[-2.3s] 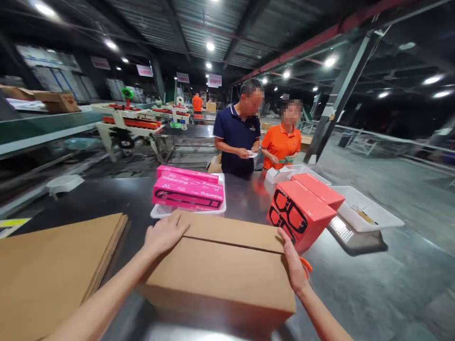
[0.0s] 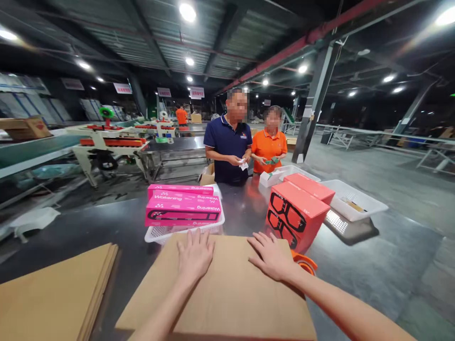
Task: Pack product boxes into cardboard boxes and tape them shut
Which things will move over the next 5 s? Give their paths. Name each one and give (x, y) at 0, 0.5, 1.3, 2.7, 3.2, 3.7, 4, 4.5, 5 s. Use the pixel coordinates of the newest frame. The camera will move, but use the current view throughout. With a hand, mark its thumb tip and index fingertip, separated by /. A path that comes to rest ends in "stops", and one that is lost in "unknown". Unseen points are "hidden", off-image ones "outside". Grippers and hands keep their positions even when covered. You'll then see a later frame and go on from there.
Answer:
brown cardboard box: (222, 289) (222, 291) (222, 285) (224, 303) (213, 293) (213, 294) (241, 300) (237, 314) (234, 328)
orange tape dispenser: (304, 264) (304, 264) (304, 264) (304, 264) (304, 266) (323, 260) (288, 239) (234, 277) (243, 287)
left hand: (210, 241)/(206, 231) (211, 240)/(207, 230) (210, 241)/(208, 231) (215, 242)/(212, 233) (212, 242)/(208, 234) (212, 243)/(208, 234) (219, 248)/(217, 238) (221, 247)/(219, 234) (231, 283)/(231, 289)
right hand: (249, 257)/(248, 240) (250, 257)/(248, 240) (250, 257)/(249, 240) (255, 260)/(253, 245) (305, 259)/(307, 257) (317, 263)/(314, 261) (291, 248)/(285, 225) (242, 297)/(233, 264) (250, 307)/(243, 275)

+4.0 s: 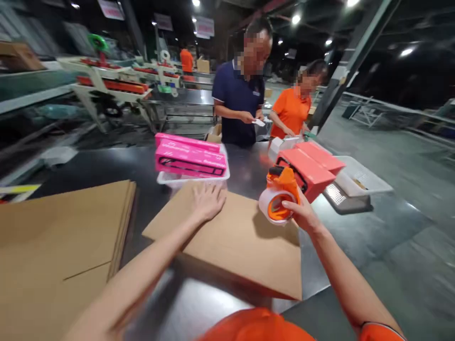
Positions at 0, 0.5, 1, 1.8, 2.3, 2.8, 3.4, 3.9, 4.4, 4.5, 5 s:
brown cardboard box: (231, 239) (222, 249) (215, 262) stops
orange tape dispenser: (279, 195) (225, 220) (234, 226) (234, 231) (234, 234) (238, 228) (236, 240) (235, 239) (240, 243) (240, 241) (244, 246)
left hand: (215, 199)/(213, 192) (216, 199)/(215, 188) (224, 223)/(224, 228) (217, 231)/(219, 232) (218, 225)/(212, 232) (146, 203)/(137, 216) (226, 233)/(225, 241) (225, 232)/(223, 237) (224, 229)/(221, 236) (225, 230)/(224, 233) (228, 227)/(231, 236)
right hand: (281, 203)/(278, 185) (232, 234)/(226, 210) (238, 242)/(235, 219) (240, 244)/(236, 223) (241, 246)/(236, 225) (244, 241)/(241, 220) (249, 249)/(242, 234) (248, 247)/(239, 232) (251, 249)/(246, 236) (251, 247)/(246, 234) (258, 246)/(257, 249)

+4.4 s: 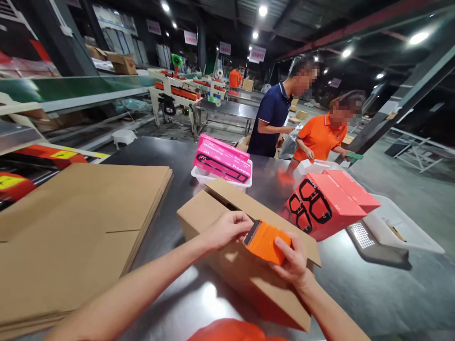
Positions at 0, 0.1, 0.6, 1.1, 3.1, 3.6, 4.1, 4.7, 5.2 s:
brown cardboard box: (245, 254) (245, 254) (245, 254) (245, 254) (245, 254) (245, 254) (245, 254) (242, 275) (243, 248)
orange tape dispenser: (267, 242) (268, 241) (273, 246) (284, 243) (321, 277) outside hidden outside (288, 206)
left hand: (255, 226)/(249, 232) (256, 227)/(252, 230) (261, 225)/(260, 233) (285, 226)/(275, 229) (276, 219)/(268, 225) (360, 314)/(348, 310) unknown
right hand: (272, 255)/(274, 239) (272, 254)/(274, 238) (280, 256)/(281, 255) (295, 257)/(299, 247) (328, 292)/(329, 283) outside unknown

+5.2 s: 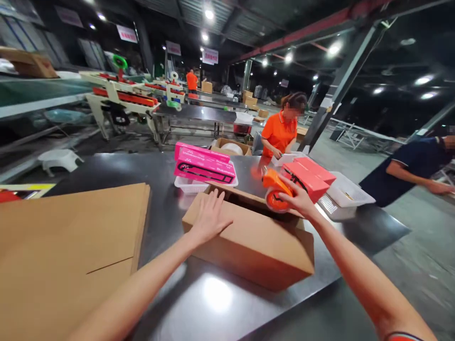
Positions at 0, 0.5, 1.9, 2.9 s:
orange tape dispenser: (278, 191) (259, 205) (271, 216) (257, 204)
left hand: (230, 217)/(222, 194) (223, 200)/(219, 191) (255, 208)/(254, 211) (217, 179)/(211, 181)
right hand: (276, 194)/(276, 177) (264, 216)/(260, 198) (275, 227)/(275, 213) (263, 217)/(255, 199)

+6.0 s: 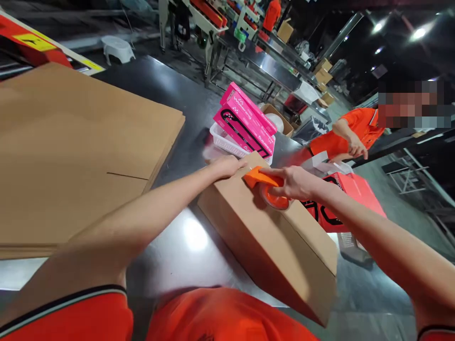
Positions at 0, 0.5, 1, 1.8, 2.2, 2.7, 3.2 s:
brown cardboard box: (269, 235) (262, 225) (257, 213) (270, 226) (268, 223) (275, 228) (291, 234)
orange tape dispenser: (267, 186) (308, 241) (345, 283) (380, 303) (361, 308) (291, 280) (300, 272)
left hand: (248, 161)/(234, 168) (256, 167)/(244, 152) (283, 198)/(275, 178) (305, 218)/(297, 198) (306, 222)/(294, 200) (301, 220)/(291, 199) (306, 241)/(302, 221)
right hand: (271, 191)/(265, 172) (313, 247)/(300, 222) (347, 290)/(328, 260) (388, 320)/(363, 285) (370, 328)/(352, 291) (294, 291)/(289, 268) (302, 274)/(298, 259)

